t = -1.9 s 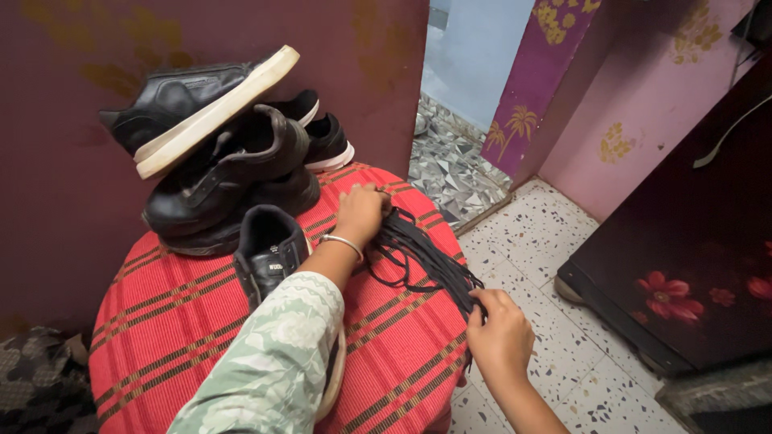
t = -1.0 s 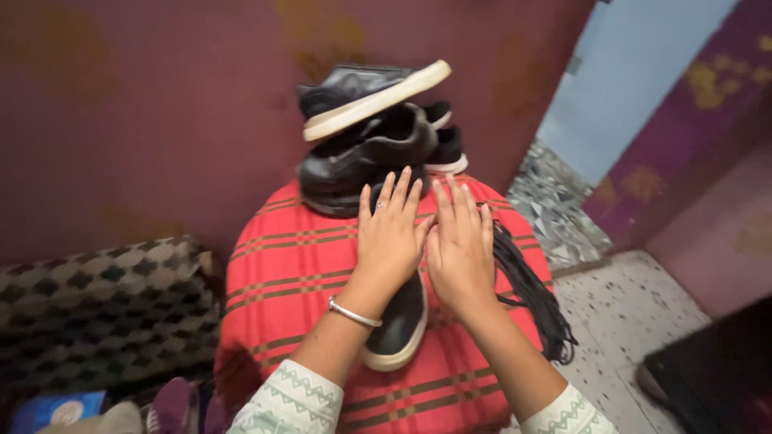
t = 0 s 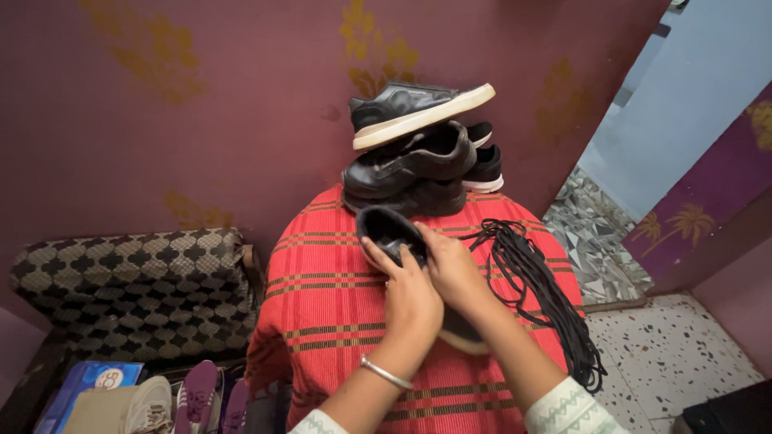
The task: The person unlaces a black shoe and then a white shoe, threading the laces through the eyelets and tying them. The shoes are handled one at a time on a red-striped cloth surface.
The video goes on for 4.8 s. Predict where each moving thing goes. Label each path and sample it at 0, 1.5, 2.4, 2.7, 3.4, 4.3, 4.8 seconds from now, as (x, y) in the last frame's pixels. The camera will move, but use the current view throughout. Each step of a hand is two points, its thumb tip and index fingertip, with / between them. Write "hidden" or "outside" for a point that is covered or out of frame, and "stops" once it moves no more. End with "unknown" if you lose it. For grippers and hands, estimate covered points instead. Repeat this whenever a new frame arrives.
black sneaker with cream sole: (416, 263) (432, 168) (427, 64) (428, 68) (396, 65) stops
left hand: (423, 270)/(399, 244) (426, 173)/(447, 143) (447, 56)/outside (443, 39)/outside (440, 69)/(443, 8) (330, 161)/(303, 109) (79, 279)/(9, 237)
right hand: (430, 252)/(420, 220) (485, 208)/(473, 133) (470, 92)/(471, 34) (454, 70)/(470, 30) (454, 67)/(479, 17) (327, 174)/(337, 121) (83, 282)/(86, 218)

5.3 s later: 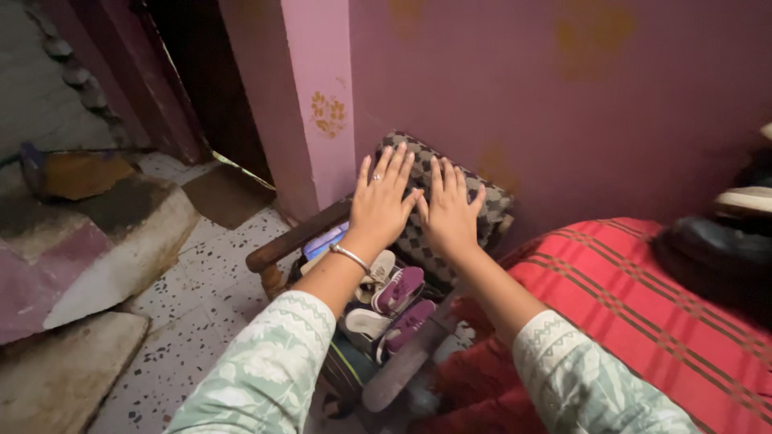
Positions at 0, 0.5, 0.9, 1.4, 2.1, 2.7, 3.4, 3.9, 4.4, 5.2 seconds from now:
white mesh sneaker: (376, 275) (376, 275) (376, 275) (366, 271) (369, 284) (369, 271) (376, 245) (414, 227) (507, 237) (722, 342)
cream shoelace: hidden hidden hidden (372, 268) (372, 268) (375, 265) (383, 237) (422, 222) (521, 232) (665, 326)
left hand: (420, 191)/(409, 150) (391, 217)/(386, 186) (382, 255)/(378, 235) (367, 296)/(365, 285) (361, 309)/(362, 305) (352, 308)/(362, 290) (370, 270)/(373, 265) (401, 262)/(404, 250) (480, 282)/(487, 273) (694, 362)/(708, 352)
right hand: (418, 193)/(437, 158) (390, 219)/(409, 196) (383, 261)/(395, 239) (366, 298)/(369, 282) (361, 306)/(365, 298) (361, 286)/(364, 277) (373, 260)/(375, 254) (405, 264)/(411, 249) (482, 284)/(496, 266) (702, 370)/(712, 359)

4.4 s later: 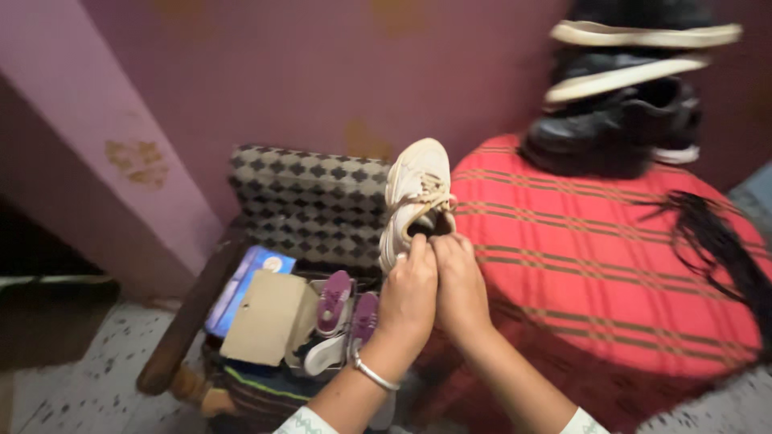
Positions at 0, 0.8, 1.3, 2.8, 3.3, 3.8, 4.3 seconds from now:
white mesh sneaker: (417, 205) (625, 195) (613, 204) (610, 218) (607, 212) (614, 220) (621, 219)
cream shoelace: (428, 193) (574, 208) (535, 235) (614, 200) (597, 196) (610, 204) (616, 195)
left hand: (424, 265)/(425, 252) (615, 225)/(618, 211) (629, 240)/(604, 192) (625, 186)/(627, 156) (599, 157)/(594, 160) (625, 154)/(626, 177) (634, 155)/(618, 172)
right hand: (429, 266)/(431, 241) (621, 227)/(621, 214) (627, 246)/(613, 181) (643, 189)/(643, 184) (645, 197)/(640, 175) (635, 184)/(638, 188) (640, 177)/(645, 176)

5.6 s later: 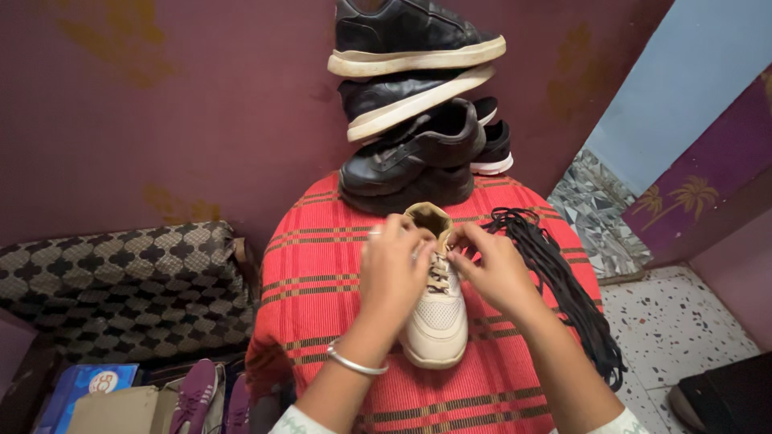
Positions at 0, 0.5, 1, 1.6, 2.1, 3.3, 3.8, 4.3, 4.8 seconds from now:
white mesh sneaker: (434, 289) (429, 290) (428, 295) (423, 296) (411, 288) (418, 286) stops
cream shoelace: (438, 265) (431, 267) (430, 273) (426, 273) (413, 264) (412, 256) (432, 244) (409, 254) (431, 244)
left hand: (429, 253)/(424, 245) (418, 245)/(418, 246) (406, 245)/(406, 220) (417, 235)/(423, 241) (361, 227)/(364, 227) (418, 259)/(407, 229) stops
right hand: (451, 254)/(450, 237) (447, 252)/(439, 234) (453, 251)/(444, 233) (452, 248)/(444, 236) (456, 247)/(447, 231) (436, 245)/(432, 228) (482, 229)/(478, 229) (414, 237)/(413, 228) (486, 224)/(489, 227)

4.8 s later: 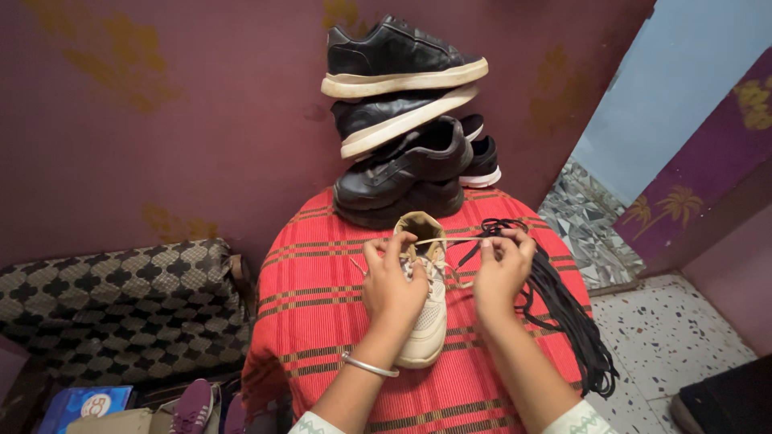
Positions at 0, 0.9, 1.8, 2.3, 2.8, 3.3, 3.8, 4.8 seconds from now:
cream shoelace: (432, 256) (412, 264) (421, 272) (416, 270) (426, 270) (423, 272) (431, 276) (396, 260)
left hand: (418, 265)/(409, 237) (423, 269)/(409, 241) (403, 259)/(404, 244) (417, 277)/(410, 255) (418, 271)/(411, 263) (416, 274)/(406, 266) (440, 290)/(429, 250) (411, 257)/(401, 256)
right hand: (485, 236)/(488, 239) (428, 252)/(424, 247) (462, 251)/(453, 236) (421, 271)/(426, 264) (422, 251)/(416, 229) (435, 271)/(432, 260) (437, 267)/(439, 259) (393, 284)/(391, 276)

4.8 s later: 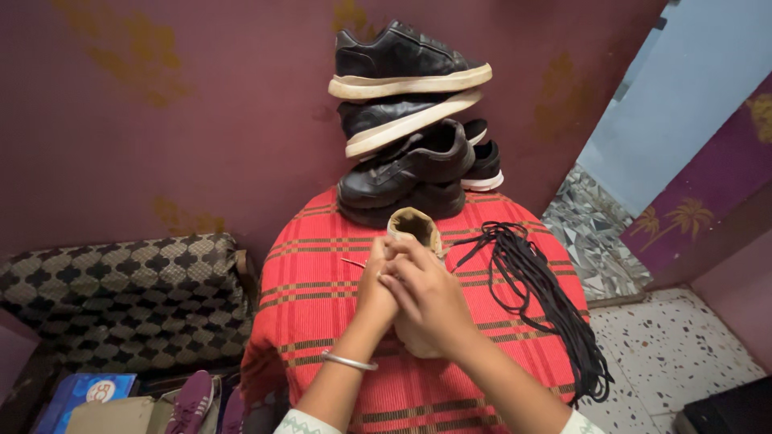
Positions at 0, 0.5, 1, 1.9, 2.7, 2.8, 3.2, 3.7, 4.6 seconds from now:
white mesh sneaker: (417, 280) (422, 285) (423, 291) (425, 288) stops
cream shoelace: (396, 256) (419, 267) (411, 269) (405, 271) (413, 270) (415, 271) (419, 271) (422, 287) (426, 270)
left hand: (411, 253)/(401, 251) (408, 265)/(402, 259) (420, 286)/(414, 254) (397, 237)/(400, 243) (416, 264)/(416, 245) (420, 261)/(419, 251) (428, 267)/(424, 250) (422, 278)/(426, 257) (429, 262)/(426, 253)
right hand: (391, 279)/(390, 272) (427, 263)/(421, 247) (425, 261)/(428, 252) (431, 271)/(428, 256) (437, 263)/(437, 256) (436, 266)/(436, 257) (436, 259)/(435, 249) (431, 280)/(423, 262) (433, 269)/(454, 263)

